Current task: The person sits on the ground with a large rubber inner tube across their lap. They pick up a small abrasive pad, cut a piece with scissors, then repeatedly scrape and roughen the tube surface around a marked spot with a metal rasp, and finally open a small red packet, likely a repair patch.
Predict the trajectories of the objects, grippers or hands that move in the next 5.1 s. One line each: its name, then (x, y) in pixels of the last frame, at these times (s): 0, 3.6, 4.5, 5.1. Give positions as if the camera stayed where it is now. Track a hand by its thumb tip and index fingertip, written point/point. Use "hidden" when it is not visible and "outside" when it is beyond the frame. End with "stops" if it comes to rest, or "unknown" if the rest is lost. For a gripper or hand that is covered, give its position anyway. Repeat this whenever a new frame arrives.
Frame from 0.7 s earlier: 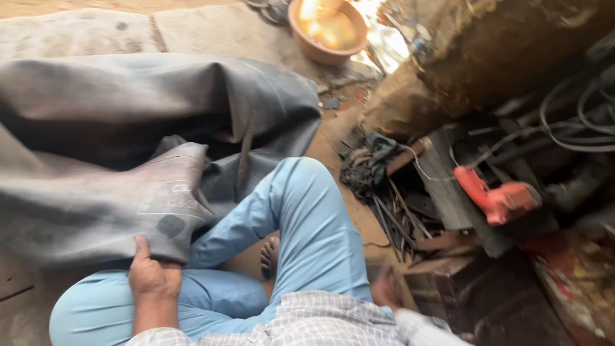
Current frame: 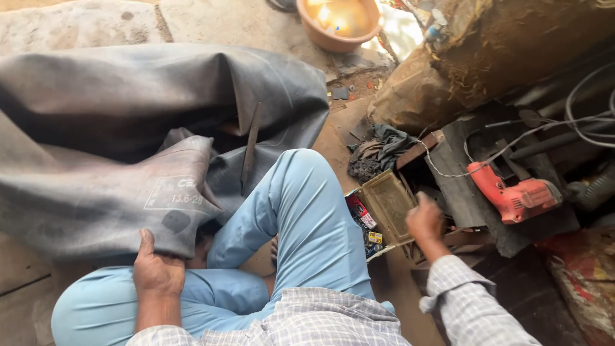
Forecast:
large grey rubber inner tube: (159, 149) (138, 135) stops
small hinged metal tin: (379, 217) (350, 194) stops
black patterned patch sheet with blue back: hidden (51, 254) (75, 191) (87, 163)
large metal scissors: hidden hidden (321, 156) (299, 146)
left hand: (142, 228)/(159, 215) (57, 267)/(63, 259) (100, 217)/(91, 201) (97, 197)/(90, 178)

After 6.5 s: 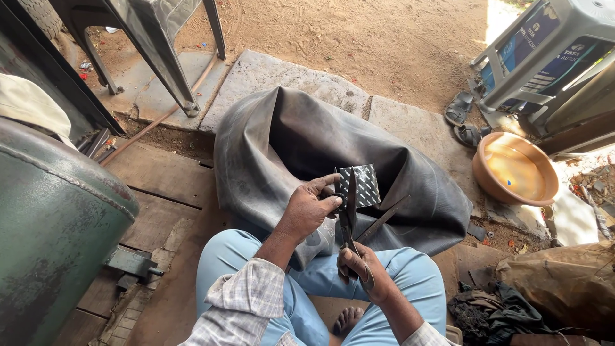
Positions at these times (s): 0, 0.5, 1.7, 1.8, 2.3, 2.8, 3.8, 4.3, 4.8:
black patterned patch sheet with blue back: (358, 186) (356, 187) (340, 191) (338, 193) (330, 194) (326, 212) (317, 185) (322, 186) (322, 187)
large metal scissors: (349, 226) (349, 229) (346, 231) (346, 231) (344, 233) (336, 245) (337, 234) stops
left hand: (340, 199)/(341, 177) (339, 201)/(341, 175) (339, 218)/(341, 175) (338, 218)/(337, 173) (340, 194)/(330, 193) (326, 187)/(326, 205) (325, 200)/(323, 191) (328, 203)/(326, 193) (329, 204)/(328, 192)
right hand: (345, 251)/(343, 263) (341, 255)/(348, 269) (341, 256)/(347, 268) (340, 257)/(347, 269) (340, 260)/(345, 271) (333, 280)/(344, 281) (334, 258)/(335, 270) (337, 256)/(337, 269) (338, 257)/(340, 271)

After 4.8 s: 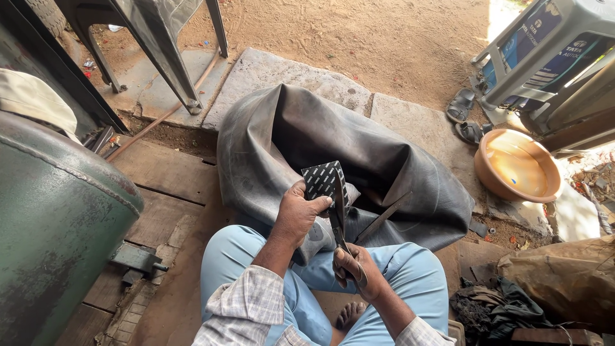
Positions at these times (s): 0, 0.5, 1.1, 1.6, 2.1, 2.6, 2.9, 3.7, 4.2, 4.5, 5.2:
small hinged metal tin: (456, 333) (456, 333) (456, 333) (457, 338) (457, 344) outside outside outside (464, 342) stops
black patterned patch sheet with blue back: (323, 184) (318, 183) (324, 187) (354, 209) (395, 219) (391, 232) (409, 265) outside hidden hidden hidden
small cut black patch piece: hidden hidden (328, 220) (333, 237) (341, 240) (379, 242) (400, 269) (378, 258) (322, 243) (345, 220) (338, 225)
large metal scissors: (339, 231) (337, 227) (379, 209) (404, 183) (457, 209) (467, 326) (421, 338) outside outside (478, 289) (354, 256)
left hand: (330, 199)/(328, 188) (330, 195)/(333, 193) (321, 196)/(325, 191) (346, 236)/(347, 212) (356, 225)/(356, 220) (393, 229)/(391, 230) (418, 256)/(415, 259) (396, 248)/(392, 242) (325, 234)/(325, 227) (343, 227)/(342, 213) (337, 224)/(336, 220)
right hand: (338, 251)/(340, 266) (335, 255)/(335, 265) (363, 232)/(357, 236) (376, 203)/(378, 203) (424, 221)/(422, 221) (439, 327)/(431, 327) outside outside outside (453, 304)/(452, 309) (345, 289)/(345, 290)

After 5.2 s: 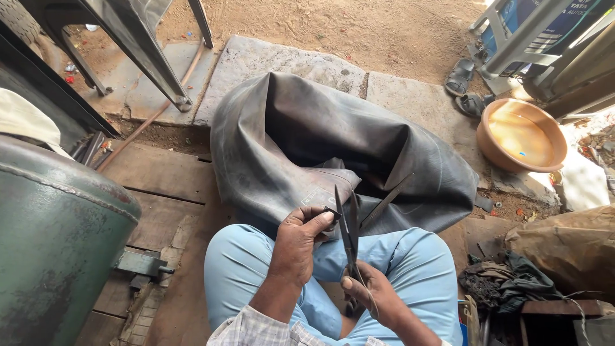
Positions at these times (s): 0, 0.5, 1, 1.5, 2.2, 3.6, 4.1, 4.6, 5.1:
left hand: (329, 216)/(328, 211) (335, 218)/(330, 216) (330, 215)/(327, 212) (335, 223)/(335, 223) (331, 225)/(330, 225) (333, 216)/(329, 218) (328, 213)/(324, 207) (331, 215)/(330, 212) (329, 215)/(327, 212)
right hand: (342, 280)/(344, 281) (339, 276)/(339, 272) (342, 273)/(344, 277) (344, 279)/(343, 275) (342, 287)/(357, 283) (339, 273)/(341, 279) stops

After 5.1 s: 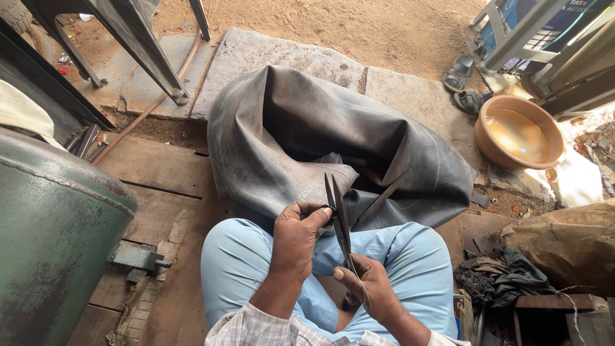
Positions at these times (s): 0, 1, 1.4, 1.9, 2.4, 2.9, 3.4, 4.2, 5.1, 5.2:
small cut black patch piece: (328, 211) (318, 210) (282, 210) (309, 218) (329, 224) (320, 214) (313, 216) (408, 236) hidden hidden
large metal scissors: (343, 236) (442, 266) (485, 323) hidden hidden hidden hidden hidden hidden hidden
left hand: (327, 210)/(325, 206) (311, 208)/(314, 201) (279, 207)/(280, 202) (304, 217)/(304, 216) (297, 228)/(290, 224) (296, 206)/(308, 208) stops
right hand: (334, 271)/(341, 277) (422, 245)/(424, 253) (477, 311)/(482, 324) (437, 257)/(437, 251) (337, 227)/(334, 227) (329, 219)/(327, 221) (322, 220)/(321, 223) (416, 238)/(415, 241) (362, 193)/(364, 202) (364, 200)/(366, 210)

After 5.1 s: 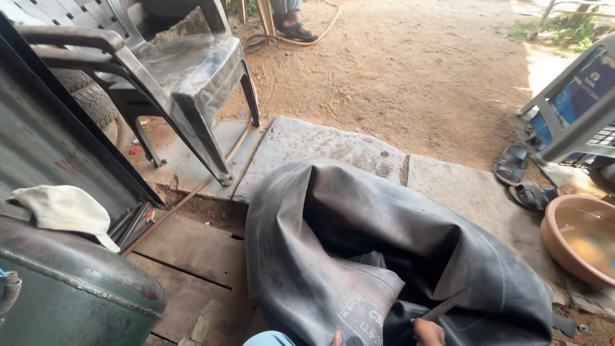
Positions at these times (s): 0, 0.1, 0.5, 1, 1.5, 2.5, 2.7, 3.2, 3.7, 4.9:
large grey rubber inner tube: (379, 264) (380, 264) (374, 256) (385, 278) (380, 273) (370, 251) (372, 261) (374, 259) (372, 262) (366, 256)
long metal rasp: (442, 309) (438, 311) (447, 292) outside outside (347, 303) outside outside outside outside
right hand: (407, 298)/(409, 308) (409, 306)/(413, 318) (451, 300)/(441, 303) outside outside (362, 338)/(359, 345) outside outside outside outside

